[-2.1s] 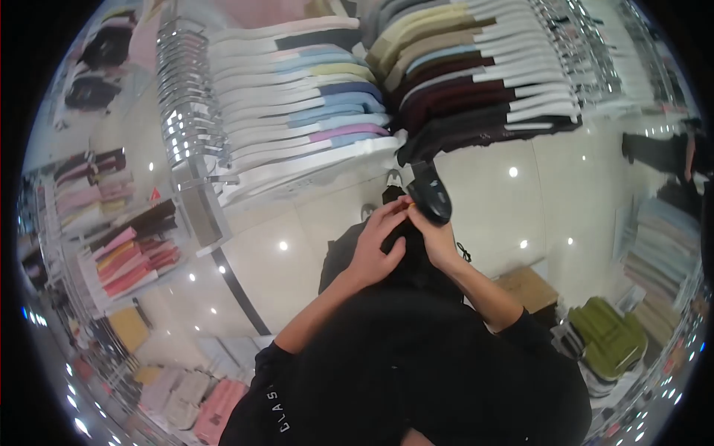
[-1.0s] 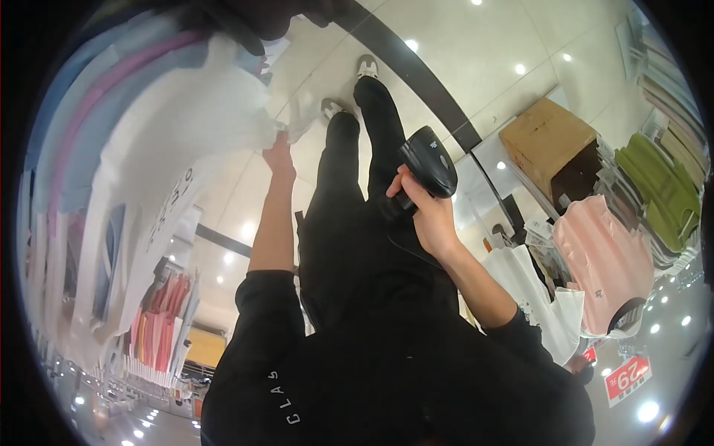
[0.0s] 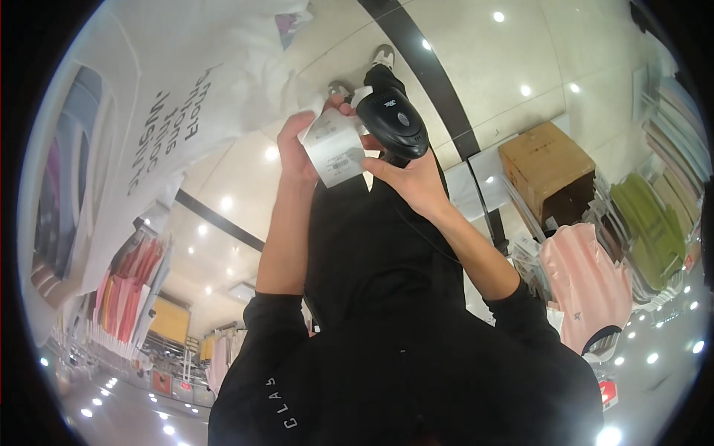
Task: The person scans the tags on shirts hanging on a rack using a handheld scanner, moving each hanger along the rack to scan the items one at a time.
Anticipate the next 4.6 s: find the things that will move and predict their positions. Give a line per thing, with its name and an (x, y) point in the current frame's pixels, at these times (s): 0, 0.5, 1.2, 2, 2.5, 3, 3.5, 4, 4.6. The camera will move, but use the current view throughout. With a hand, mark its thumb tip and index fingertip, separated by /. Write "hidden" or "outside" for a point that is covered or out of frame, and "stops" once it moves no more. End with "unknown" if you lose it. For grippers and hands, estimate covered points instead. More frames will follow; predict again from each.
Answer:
black handheld barcode scanner: (393, 125) (414, 118) (420, 161) (386, 163) (385, 159) (381, 158) (383, 159) (287, 228) (147, 309)
left hand: (303, 115)/(336, 100) (311, 109)/(329, 70) (325, 97)/(330, 70) (325, 90)/(329, 69) (327, 90)/(333, 72) (327, 93)/(332, 73) (328, 89)/(321, 72) (306, 319)/(302, 192) (169, 310)/(149, 277)
right hand: (365, 160)/(371, 132) (378, 153)/(391, 135) (408, 191)/(412, 172) (385, 193)/(390, 175) (385, 187)/(392, 180) (383, 188)/(390, 178) (383, 192)/(392, 180) (317, 296)/(326, 231) unknown

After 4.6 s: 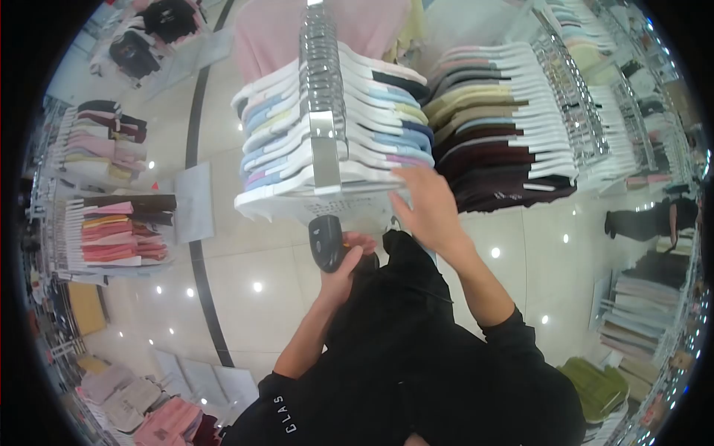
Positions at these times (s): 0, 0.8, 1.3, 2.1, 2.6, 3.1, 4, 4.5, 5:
black handheld barcode scanner: (327, 243) (311, 242) (332, 238) (345, 219) (345, 212) (348, 208) stops
white slogan T-shirt on hanger: (329, 204) (345, 210) (481, 141) outside outside outside outside outside outside
left hand: (358, 249)/(356, 235) (345, 235)/(336, 225) (370, 243)/(363, 228) (384, 221)/(378, 206) (381, 213)/(376, 200) (384, 211)/(378, 198) (385, 209)/(379, 195) (386, 206)/(379, 191) (384, 203)/(377, 190)
right hand: (396, 196)/(398, 169) (378, 197)/(376, 183) (606, 82)/(592, 90) unknown

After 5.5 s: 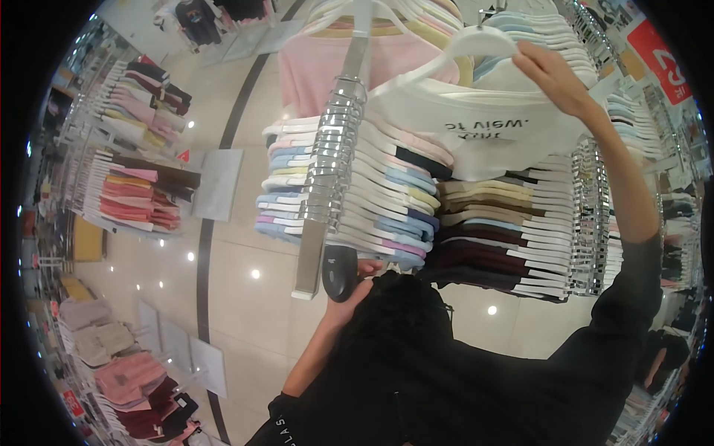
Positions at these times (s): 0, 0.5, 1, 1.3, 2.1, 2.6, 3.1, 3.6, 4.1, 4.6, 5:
black handheld barcode scanner: (340, 272) (342, 274) (339, 276) (337, 278) (325, 291) (310, 314) (311, 311) (322, 308) (344, 312) (350, 314) (351, 312)
white slogan T-shirt on hanger: (480, 125) (407, 120) (364, 116) stops
light blue printed T-shirt on hanger: (343, 243) (343, 243) (343, 243) (343, 243) (343, 243) (331, 245) (334, 279) (341, 284) stops
purple and pale blue shirts on hangers: (343, 227) (343, 227) (343, 227) (343, 227) (343, 227) (326, 230) (329, 265) (342, 272) stops
bunch of blue and navy shirts on hangers: (348, 206) (348, 206) (348, 206) (348, 206) (348, 206) (348, 206) (348, 206) (341, 212) (344, 238) (341, 250) (345, 258)
left hand: (371, 283)/(369, 269) (372, 283)/(370, 269) (365, 282)/(363, 268) (364, 281)/(359, 265) (354, 293)/(351, 278) (341, 322)/(340, 304) (341, 321)/(338, 301) (351, 313)/(346, 294) (374, 315)/(369, 297) (371, 319)/(372, 301) (365, 319)/(369, 303)
right hand: (517, 56)/(526, 62) (415, 93)/(422, 95) (382, 112)/(384, 118) (368, 103)/(364, 104) (360, 249)/(365, 223) (347, 255)/(354, 231) (349, 282)/(349, 260) (370, 240)/(380, 207) (354, 240)/(363, 206) (360, 257)/(356, 232) (365, 209)/(372, 174)

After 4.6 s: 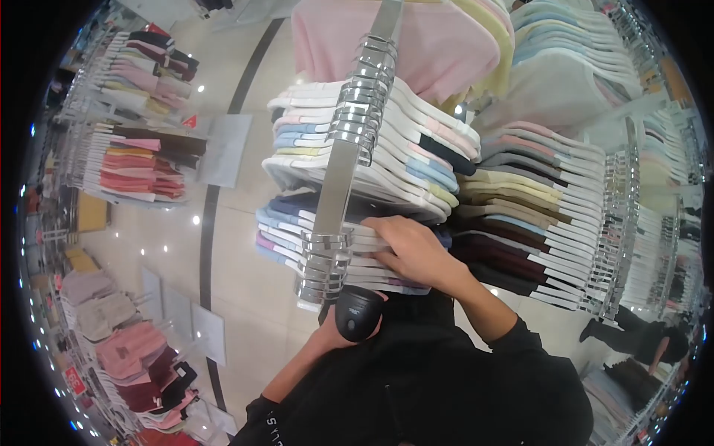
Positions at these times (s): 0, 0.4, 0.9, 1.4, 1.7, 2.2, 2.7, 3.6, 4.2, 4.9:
black handheld barcode scanner: (357, 312) (359, 309) (357, 311) (357, 308) (355, 307) (357, 308) (357, 310) (356, 309) (355, 308) (341, 321)
white slogan T-shirt on hanger: (385, 91) (385, 91) (385, 91) (385, 91) (385, 91) (385, 91) (385, 91) (377, 120) (386, 114) (406, 142)
bunch of white and yellow shirts on hangers: (363, 173) (364, 173) (361, 211) (368, 215) stops
bunch of light blue shirts on hangers: (368, 145) (368, 145) (368, 145) (372, 164) (370, 174) (376, 197) stops
pale pink shirt on hanger: (370, 127) (370, 127) (370, 127) (370, 127) (370, 127) (376, 150) (376, 179) (381, 182) stops
bunch of black, pink and white shirts on hangers: (377, 111) (377, 111) (377, 111) (377, 111) (377, 111) (377, 111) (377, 111) (377, 151) (384, 144) (396, 167)
left hand: (379, 318)/(382, 300) (373, 316)/(378, 300) (378, 318)/(382, 298) (380, 313)/(382, 295) (379, 311)/(382, 293) (379, 311)/(382, 294) (380, 310)/(383, 293) (379, 310)/(383, 291) (380, 311)/(385, 291) (365, 333)/(371, 316)
right hand: (373, 254)/(370, 225) (383, 200)/(394, 161) (379, 232)/(371, 203) (386, 190)/(397, 153) (380, 195)/(383, 162) (398, 166)/(400, 143) (394, 183)/(386, 172) (377, 162)/(391, 109) (393, 161)/(415, 116) (415, 282)/(432, 259)

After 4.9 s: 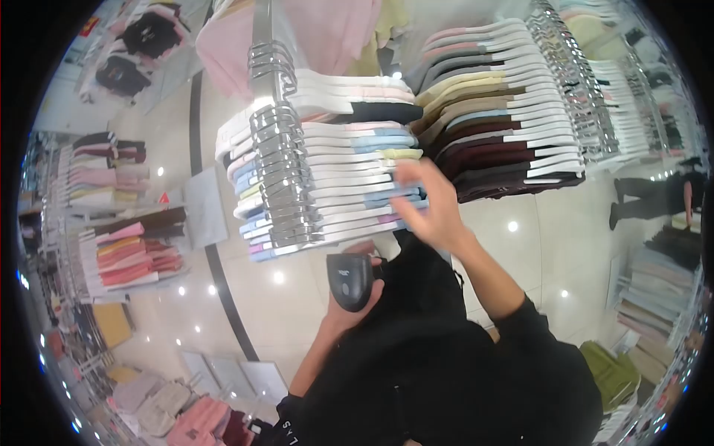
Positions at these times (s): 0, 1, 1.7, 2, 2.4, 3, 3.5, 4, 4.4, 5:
black handheld barcode scanner: (350, 281) (429, 292) (425, 281) (434, 276) (431, 266) (417, 274) (458, 277) (454, 269) (463, 265) (468, 265)
light blue printed T-shirt on hanger: (331, 241) (331, 241) (348, 219) (351, 222) (391, 240) (306, 311) (265, 340) (264, 359) (270, 381) (283, 350)
left hand: (380, 283)/(377, 262) (401, 253)/(394, 247) (365, 251)/(362, 251) (369, 257)/(370, 256) (398, 284)/(394, 282) (358, 288)/(348, 278) (358, 286)/(367, 273) (315, 316)/(320, 302) (308, 332)/(308, 329) (273, 317)/(287, 300)
right hand: (396, 201)/(399, 169) (418, 303)/(427, 291) (414, 293)/(419, 285) (420, 286)/(423, 285) (415, 280)/(421, 271) (403, 297)/(403, 280) (447, 292)/(442, 277) (445, 277)/(438, 268) (452, 273)/(445, 261) (456, 272)/(451, 260)

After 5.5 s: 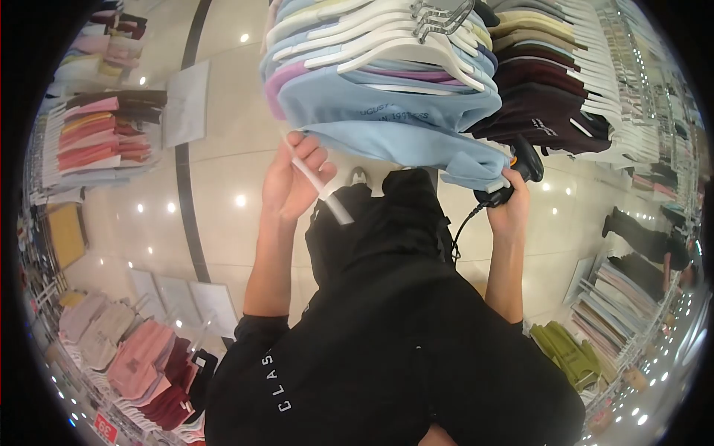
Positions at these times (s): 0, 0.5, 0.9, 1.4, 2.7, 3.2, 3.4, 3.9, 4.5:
black handheld barcode scanner: (522, 163) (518, 163) (512, 170) (492, 200) (399, 217) (400, 210) (402, 206) (422, 175) (373, 128)
light blue printed T-shirt on hanger: (385, 120) (391, 124) (400, 126) (408, 118) (395, 114) (394, 106) (395, 104) (374, 112) (400, 88)
left hand: (297, 137)/(299, 135) (293, 118)/(306, 167) (326, 115)/(341, 162) (342, 95)/(357, 145) (340, 92)/(365, 133) (341, 86)/(369, 124) (345, 83)/(368, 123) (356, 155)/(349, 166) (411, 136)/(413, 122)
right hand: (506, 169)/(503, 156) (495, 177)/(503, 163) (489, 186)/(499, 172) (470, 232)/(471, 219) (400, 256)/(398, 249) (403, 251)/(397, 243) (403, 247)/(400, 239) (423, 211)/(424, 186) (458, 129)/(464, 94)

